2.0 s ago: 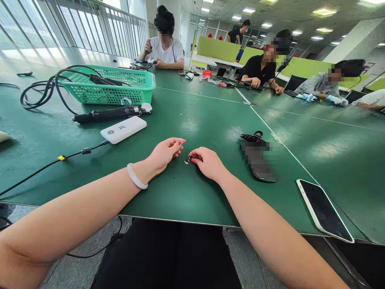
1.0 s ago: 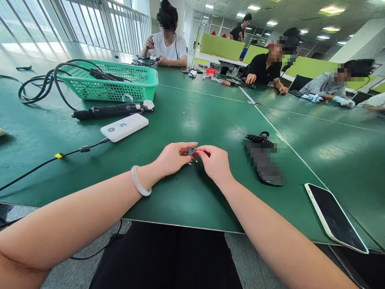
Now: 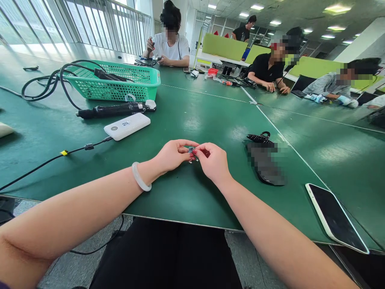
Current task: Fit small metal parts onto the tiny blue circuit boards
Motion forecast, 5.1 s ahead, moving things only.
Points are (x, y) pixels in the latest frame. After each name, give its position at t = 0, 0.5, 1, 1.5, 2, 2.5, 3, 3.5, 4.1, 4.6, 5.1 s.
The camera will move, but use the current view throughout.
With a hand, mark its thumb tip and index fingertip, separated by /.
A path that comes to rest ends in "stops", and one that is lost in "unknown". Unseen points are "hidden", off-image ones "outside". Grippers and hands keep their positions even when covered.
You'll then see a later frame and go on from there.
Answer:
tiny blue circuit board: (191, 150) (180, 141) (185, 147) (188, 147) (186, 147) (186, 146) (189, 149) (188, 151) (186, 144) (190, 151) (192, 153)
tiny silver metal piece: hidden (190, 162) (190, 162) (190, 162) (190, 162) (190, 162) (190, 162) (190, 162) (190, 162) (195, 151) hidden
left hand: (195, 156)/(200, 147) (184, 144)/(187, 140) (187, 146)/(188, 144) (190, 149)/(189, 146) (189, 148)/(187, 145) (186, 147)/(186, 144) (189, 148)/(190, 145) (193, 153)/(192, 150) (185, 145)/(186, 141) (193, 156)/(191, 149) (194, 155)/(193, 150)
right hand: (196, 150)/(194, 153) (195, 155)/(191, 153) (197, 152)/(193, 154) (197, 149)/(191, 151) (194, 150)/(189, 149) (196, 157)/(194, 155) (198, 151)/(195, 152) (197, 151)/(192, 153) (193, 158)/(192, 157) (198, 149)/(195, 152) (202, 145)/(195, 146)

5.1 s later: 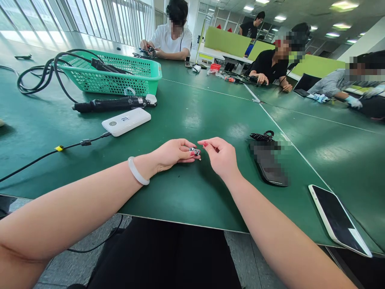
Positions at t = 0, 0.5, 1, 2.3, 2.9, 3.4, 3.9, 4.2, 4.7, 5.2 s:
tiny blue circuit board: (195, 151) (193, 149) (190, 149) (192, 143) (195, 147) (194, 150) (192, 145) stops
left hand: (197, 153)/(195, 148) (194, 151)/(194, 146) (193, 153)/(194, 148) (192, 144)/(192, 143) (196, 149)/(196, 145) (198, 157)/(195, 149) (196, 149)/(191, 144) stops
right hand: (205, 143)/(198, 144) (198, 151)/(189, 147) (198, 152)/(190, 150) (195, 153)/(192, 154) (198, 150)/(197, 155) (200, 151)/(201, 157) (207, 148)/(204, 150) (199, 156)/(197, 159) (199, 152)/(194, 156) (201, 149)/(195, 151)

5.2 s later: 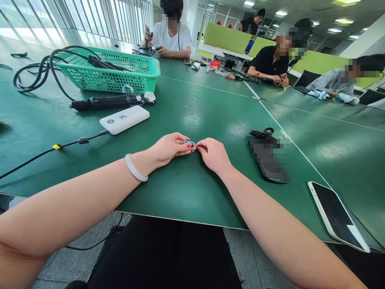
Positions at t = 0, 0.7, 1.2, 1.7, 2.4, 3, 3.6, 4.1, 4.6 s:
left hand: (192, 145)/(189, 141) (190, 148)/(188, 140) (195, 155)/(191, 145) (194, 156)/(191, 148) (195, 154)/(191, 145) (193, 142)/(193, 142) (134, 140)/(138, 138) (113, 146)/(131, 144) (125, 148)/(128, 145)
right hand: (199, 146)/(194, 149) (202, 152)/(200, 152) (207, 145)/(203, 150) (198, 147)/(194, 151) (199, 150)/(195, 146) (193, 148)/(193, 147) (215, 138)/(215, 137) stops

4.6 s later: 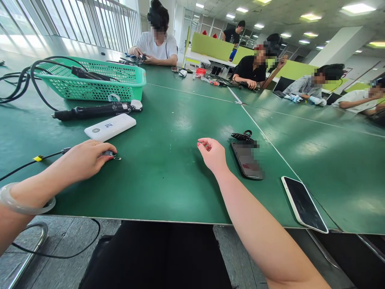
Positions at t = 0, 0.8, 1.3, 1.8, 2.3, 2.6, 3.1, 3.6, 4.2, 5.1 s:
tiny blue circuit board: (109, 153) (149, 150) (174, 147) (172, 146) (176, 151) (178, 150) (177, 150) (169, 145) (172, 150) (172, 146)
small rectangular metal frame: (118, 158) (147, 163) (169, 166) stops
left hand: (111, 157)/(115, 153) (179, 149)/(182, 147) (175, 146)/(179, 140) (173, 146)/(176, 142) (181, 155)/(184, 148) (182, 156)/(184, 145) (180, 156)/(183, 144) (172, 149)/(174, 141) (173, 151)/(174, 146) (174, 150)/(171, 145)
right hand: (199, 143)/(197, 142) (196, 146)/(193, 146) (172, 160)/(171, 160) (179, 155)/(176, 157) (181, 147)/(181, 149) (180, 148)/(181, 149) (179, 148)/(180, 151) (179, 160)/(177, 160) (182, 159)/(181, 164) (180, 160)/(178, 159)

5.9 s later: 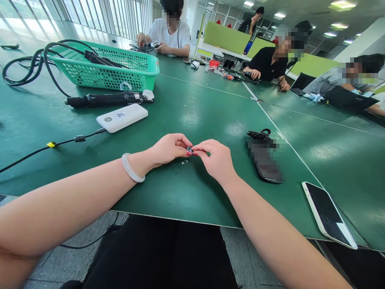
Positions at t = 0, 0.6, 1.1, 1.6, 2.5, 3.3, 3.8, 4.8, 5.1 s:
tiny blue circuit board: (189, 149) (187, 142) (188, 146) (192, 151) (192, 151) (189, 145) stops
left hand: (192, 155)/(191, 148) (187, 144)/(185, 139) (190, 149)/(187, 144) (193, 151)/(190, 148) (195, 150)/(190, 149) (192, 146)/(187, 142) (189, 147)/(185, 142) stops
right hand: (196, 150)/(190, 151) (194, 152)/(191, 152) (198, 149)/(194, 151) (194, 149)/(194, 150) (193, 150)/(194, 150) (199, 144)/(196, 146) (191, 159)/(188, 164) (192, 159)/(191, 164) (191, 161)/(191, 162)

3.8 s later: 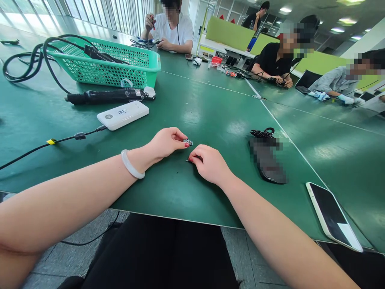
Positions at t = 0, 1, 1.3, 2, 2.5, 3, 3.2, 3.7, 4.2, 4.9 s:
small rectangular metal frame: (188, 161) (189, 160) (189, 160) (193, 149) hidden hidden hidden hidden hidden hidden
left hand: (191, 146)/(187, 140) (190, 146)/(187, 142) (190, 147)/(187, 142) (193, 154)/(190, 148) (193, 153)/(190, 147) (193, 153)/(190, 147) (193, 153)/(190, 147) (193, 150)/(188, 141) (195, 140)/(195, 136) (140, 137)/(144, 135)
right hand: (192, 157)/(190, 163) (193, 157)/(192, 162) (192, 160)/(192, 160) (198, 148)/(196, 151) (197, 148)/(195, 151) (197, 148)/(196, 151) (198, 147)/(195, 151) (196, 148)/(192, 144) (195, 145)/(193, 144) (215, 137)/(212, 138)

